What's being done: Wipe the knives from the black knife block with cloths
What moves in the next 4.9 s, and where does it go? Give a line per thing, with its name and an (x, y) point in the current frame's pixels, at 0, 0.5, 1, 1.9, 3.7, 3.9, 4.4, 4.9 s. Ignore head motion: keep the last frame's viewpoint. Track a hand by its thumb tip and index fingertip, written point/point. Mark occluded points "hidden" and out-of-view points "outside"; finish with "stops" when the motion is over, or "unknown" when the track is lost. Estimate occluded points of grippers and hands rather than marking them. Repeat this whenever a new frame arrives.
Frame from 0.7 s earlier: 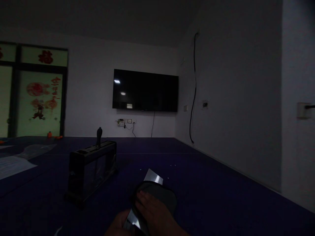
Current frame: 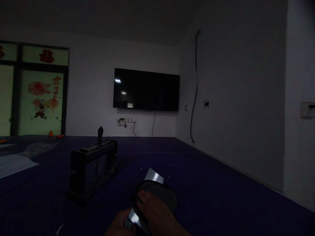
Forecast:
left hand: (135, 235)/(139, 225) (137, 234)/(140, 223) (140, 232)/(142, 222) unknown
right hand: (141, 217)/(134, 203) (141, 217)/(134, 204) (141, 217)/(135, 204) (137, 224)/(131, 214) (142, 219)/(132, 206) (149, 212)/(137, 197) (149, 208)/(142, 188) (148, 211)/(140, 194)

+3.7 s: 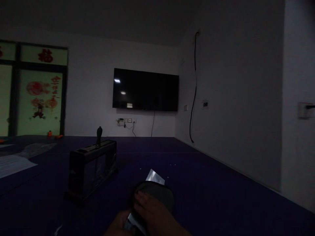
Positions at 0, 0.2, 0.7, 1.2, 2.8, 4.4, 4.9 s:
gray and yellow cloth: (153, 201) (157, 198) (159, 197) (157, 198) (164, 196) stops
right hand: (141, 219)/(131, 206) (148, 212)/(136, 197) (148, 208)/(141, 188) (147, 211)/(139, 194) (153, 196)/(151, 181) (155, 194)/(154, 180) (154, 194)/(154, 180)

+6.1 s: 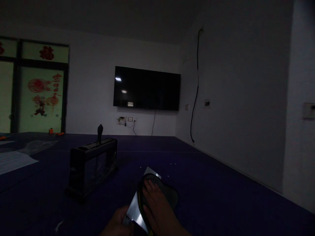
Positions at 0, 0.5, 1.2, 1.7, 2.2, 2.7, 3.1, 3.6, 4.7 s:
steel cleaver: (142, 199) (140, 194) (139, 190) (136, 189) (135, 189) (135, 188) (135, 189) (138, 188) (140, 190)
gray and yellow cloth: (157, 197) (153, 200) (149, 203) (149, 202) (151, 202) (151, 203) (150, 207) (149, 208) (148, 211)
left hand: (130, 235)/(138, 219) (127, 234)/(136, 219) (126, 228)/(134, 213) (124, 222)/(132, 210) unknown
right hand: (146, 208)/(140, 189) (141, 219)/(133, 201) (135, 222)/(128, 211) (134, 221)/(129, 209) (137, 217)/(132, 205) (137, 220)/(132, 209) (139, 225)/(135, 219) (134, 226)/(133, 220) (131, 227)/(128, 219)

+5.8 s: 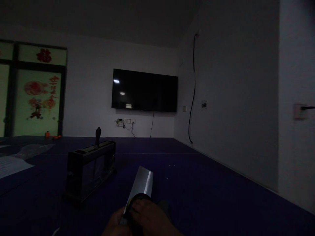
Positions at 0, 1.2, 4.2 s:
gray and yellow cloth: (149, 211) (151, 207) (160, 200)
right hand: (132, 226)/(127, 213) (142, 216)/(130, 203) (150, 201)/(144, 185)

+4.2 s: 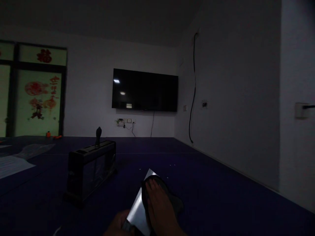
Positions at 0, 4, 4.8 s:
steel cleaver: hidden (145, 195) (108, 120)
gray and yellow cloth: (160, 199) (165, 199) (160, 207)
right hand: (151, 200)/(144, 185) (168, 184)/(172, 174) (162, 184)/(161, 176)

